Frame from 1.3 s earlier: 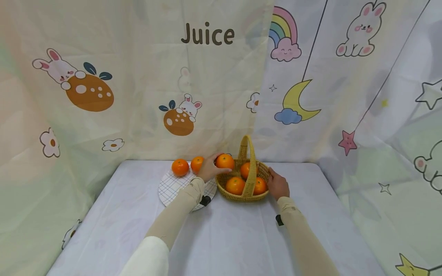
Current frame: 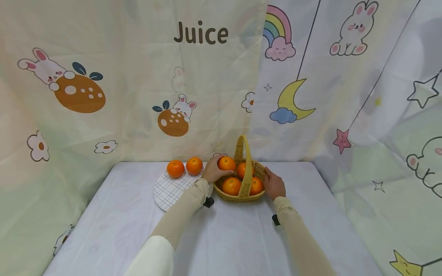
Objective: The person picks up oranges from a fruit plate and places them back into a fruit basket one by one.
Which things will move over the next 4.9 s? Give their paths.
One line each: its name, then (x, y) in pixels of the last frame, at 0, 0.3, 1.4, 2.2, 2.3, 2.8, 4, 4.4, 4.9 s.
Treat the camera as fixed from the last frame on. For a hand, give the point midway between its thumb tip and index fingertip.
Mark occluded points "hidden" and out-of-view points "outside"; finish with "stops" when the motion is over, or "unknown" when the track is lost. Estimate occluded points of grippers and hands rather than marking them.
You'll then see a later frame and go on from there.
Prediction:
left hand: (231, 163) (230, 164) (233, 164) (230, 164) (229, 164) (223, 162) (187, 158) (177, 159) (171, 163)

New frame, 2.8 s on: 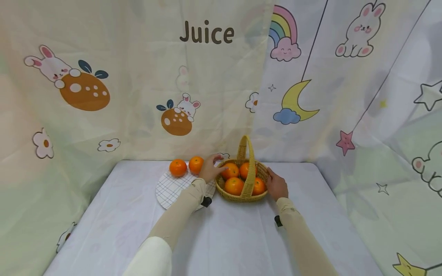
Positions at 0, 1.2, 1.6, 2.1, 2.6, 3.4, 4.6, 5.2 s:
orange: (178, 168) (178, 168) (178, 168) (178, 168) (178, 169) (178, 169) (181, 158) (198, 155)
left hand: (226, 161) (190, 158) (180, 158) (174, 162) (177, 165) (178, 166) (182, 157) (200, 153)

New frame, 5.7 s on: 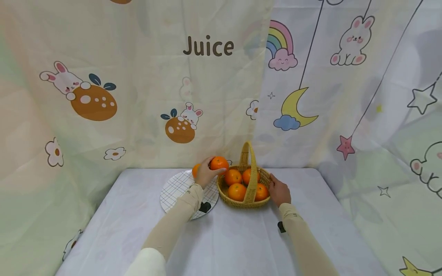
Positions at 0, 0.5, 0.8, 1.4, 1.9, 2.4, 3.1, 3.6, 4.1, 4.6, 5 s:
orange: (219, 165) (232, 165) (237, 168) (243, 172) (246, 174) stops
left hand: (221, 162) (235, 163) (241, 165) (247, 170) (249, 172) (247, 173) (223, 166) (203, 166) (199, 168) (202, 169) (203, 169)

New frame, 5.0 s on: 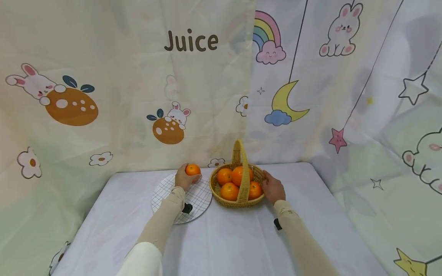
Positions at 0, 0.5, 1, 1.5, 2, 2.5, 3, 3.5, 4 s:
orange: (193, 171) (192, 171) (189, 172) (193, 171) (198, 169) (206, 168) (214, 171) (222, 173) (222, 174)
left hand: (194, 169) (194, 169) (192, 170) (195, 168) (201, 166) (210, 166) (220, 169) (226, 171) (226, 172)

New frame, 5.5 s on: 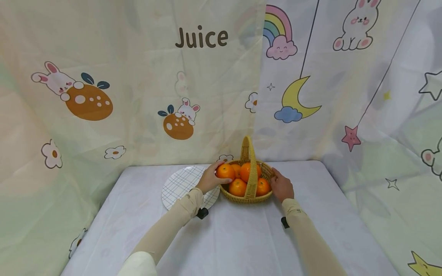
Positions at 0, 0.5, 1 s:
left hand: (230, 170) (225, 170) (208, 171)

